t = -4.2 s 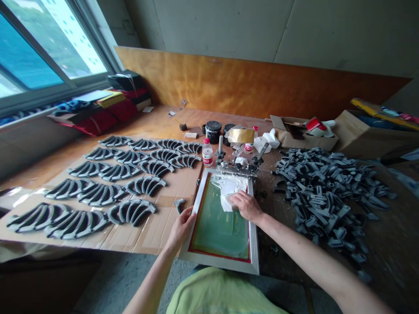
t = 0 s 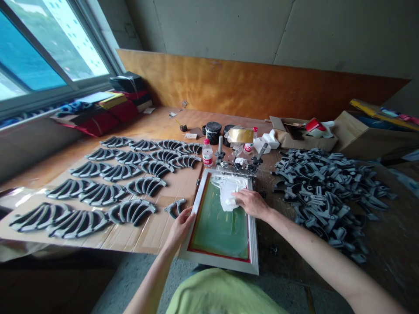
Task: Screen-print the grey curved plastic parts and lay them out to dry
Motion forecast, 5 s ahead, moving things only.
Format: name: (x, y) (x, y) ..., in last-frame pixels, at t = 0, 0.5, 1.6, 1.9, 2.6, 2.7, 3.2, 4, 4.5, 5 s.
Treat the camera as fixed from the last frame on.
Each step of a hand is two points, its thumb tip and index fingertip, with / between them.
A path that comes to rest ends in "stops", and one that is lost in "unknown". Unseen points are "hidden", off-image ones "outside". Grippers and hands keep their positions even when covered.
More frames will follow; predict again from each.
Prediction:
screen printing frame: (221, 222) (232, 186) (236, 163) (236, 163) (230, 200) (225, 220) (222, 221) (221, 222) (232, 183) (213, 160)
small squeegee: (234, 197) (237, 166) (237, 166) (237, 166) (237, 166) (237, 166) (233, 186) (236, 193) (237, 168) (237, 168)
grey curved plastic part: hidden hidden (287, 185) (261, 190) hidden hidden hidden hidden (237, 204) (212, 209)
left hand: (195, 213)/(195, 209) (182, 169)/(194, 174) (172, 213)/(173, 222) (175, 202)/(174, 213) (182, 178)/(192, 182) (186, 195)/(193, 195) (196, 212)/(196, 207) (196, 211)/(195, 208) (184, 168)/(194, 171) (218, 211)/(223, 218)
right hand: (238, 201)/(230, 197) (257, 180)/(256, 177) (291, 191)/(286, 192) (266, 193)/(261, 189) (249, 197)/(248, 194) (258, 186)/(256, 182) (236, 191)/(233, 192) (237, 196)/(231, 191) (258, 176)/(258, 174) (224, 217)/(225, 216)

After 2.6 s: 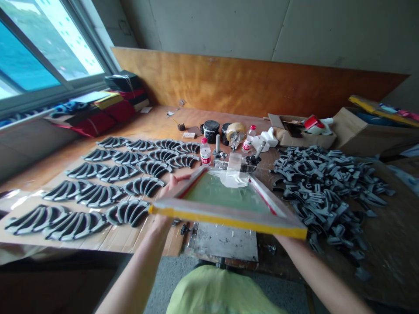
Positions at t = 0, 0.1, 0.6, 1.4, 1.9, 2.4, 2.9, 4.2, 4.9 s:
screen printing frame: (227, 199) (222, 219) (220, 220) (219, 221) (230, 183) (211, 159) (211, 159) (220, 221) (220, 220)
small squeegee: (234, 164) (234, 164) (230, 185) (232, 193) (232, 167) (232, 167) (232, 167) (232, 167) (231, 198)
grey curved plastic part: hidden hidden hidden hidden (235, 203) (210, 208) (151, 230) (153, 223) (153, 223)
left hand: (177, 178)/(189, 182) (182, 195)/(190, 194) (194, 212)/(194, 207) (194, 211)/(193, 208) (180, 167)/(191, 171) (216, 210)/(221, 217) (155, 228)/(164, 236) (190, 211)/(189, 203) (192, 215)/(193, 210)
right hand: (248, 195)/(246, 192) (256, 184)/(254, 180) (235, 190)/(231, 191) (235, 195)/(229, 190) (256, 174)/(256, 173) (222, 216)/(223, 215) (295, 198)/(293, 196) (249, 179)/(246, 168) (242, 200)/(236, 205)

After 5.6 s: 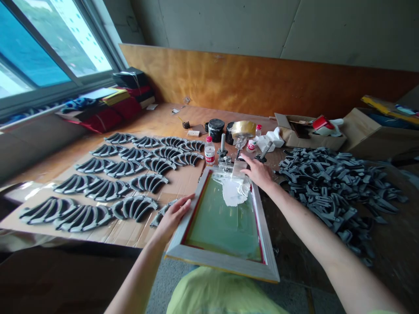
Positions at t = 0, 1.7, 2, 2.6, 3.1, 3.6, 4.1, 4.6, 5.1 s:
screen printing frame: (225, 222) (253, 164) (253, 164) (253, 164) (253, 164) (253, 164) (251, 164) (230, 216) (224, 220)
small squeegee: (239, 168) hidden hidden hidden hidden hidden hidden (241, 167) (237, 181)
grey curved plastic part: (184, 205) (184, 205) (186, 204) (187, 175) (196, 170) (195, 172) stops
grey curved plastic part: (176, 207) (176, 207) (178, 205) (180, 175) (190, 170) (189, 171) stops
grey curved plastic part: (167, 212) (167, 212) (168, 209) (173, 176) (184, 170) stops
grey curved plastic part: (158, 220) (158, 220) (160, 217) (165, 180) (175, 171) (176, 172) stops
grey curved plastic part: hidden (150, 227) (151, 228) (159, 186) (171, 176) stops
grey curved plastic part: hidden hidden (249, 200) (233, 200) (231, 199) (232, 199) (233, 199) hidden hidden
left hand: (191, 201)/(194, 197) (173, 217)/(164, 219) (185, 208)/(173, 212) (187, 183)/(178, 184) (196, 176)/(188, 175) (194, 177)/(186, 173) (184, 160)/(186, 164) (186, 187)/(194, 191) (197, 212)/(196, 204)

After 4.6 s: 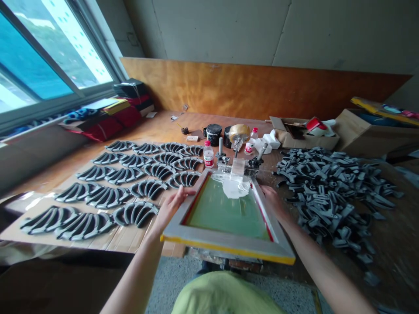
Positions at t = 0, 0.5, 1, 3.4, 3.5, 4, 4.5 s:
screen printing frame: (228, 212) (224, 220) (222, 218) (223, 157) (223, 157) (234, 160) (229, 205)
small squeegee: (238, 168) (235, 182) (232, 199) hidden hidden hidden (238, 166)
grey curved plastic part: hidden hidden hidden hidden (309, 225) (234, 201) hidden
left hand: (186, 189)/(194, 193) (198, 215)/(196, 207) (198, 215)/(197, 208) (181, 218)/(175, 227) (177, 216)/(171, 225) (187, 160)/(191, 165) (184, 187)/(192, 188)

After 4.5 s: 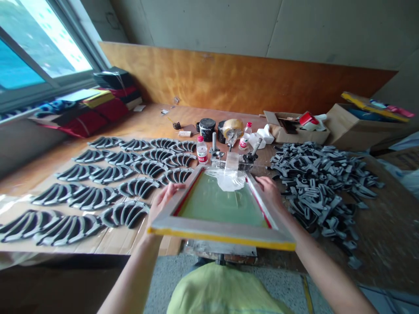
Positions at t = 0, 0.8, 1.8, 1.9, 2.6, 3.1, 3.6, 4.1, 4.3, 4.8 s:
screen printing frame: (223, 203) (218, 217) (233, 166) (234, 155) (235, 155) (235, 155) (221, 211) (218, 217) stops
small squeegee: (232, 163) (235, 193) hidden hidden hidden hidden (234, 164) (234, 177) (230, 192) (226, 200)
grey curved plastic part: hidden hidden (233, 197) (233, 197) (161, 224) (164, 220) stops
grey curved plastic part: hidden hidden hidden hidden (291, 213) (227, 198) hidden hidden hidden hidden
left hand: (174, 186)/(184, 187) (190, 213)/(191, 208) (171, 157)/(186, 164) (171, 150)/(186, 159) (166, 223)/(167, 244) (174, 171)/(178, 176) (174, 196)/(185, 194) (190, 217)/(190, 209) stops

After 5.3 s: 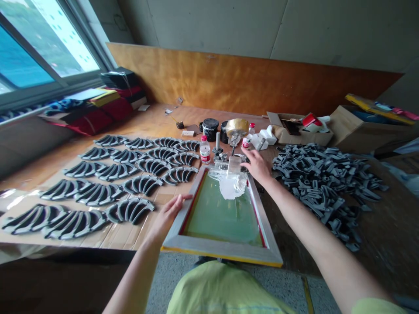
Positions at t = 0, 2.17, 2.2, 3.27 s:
screen printing frame: (223, 215) (228, 198) (226, 209) (222, 216)
small squeegee: (234, 166) (234, 166) (234, 166) (233, 200)
left hand: (183, 197)/(190, 195) (178, 182)/(190, 185) (182, 188)/(190, 190) (193, 211)/(193, 207)

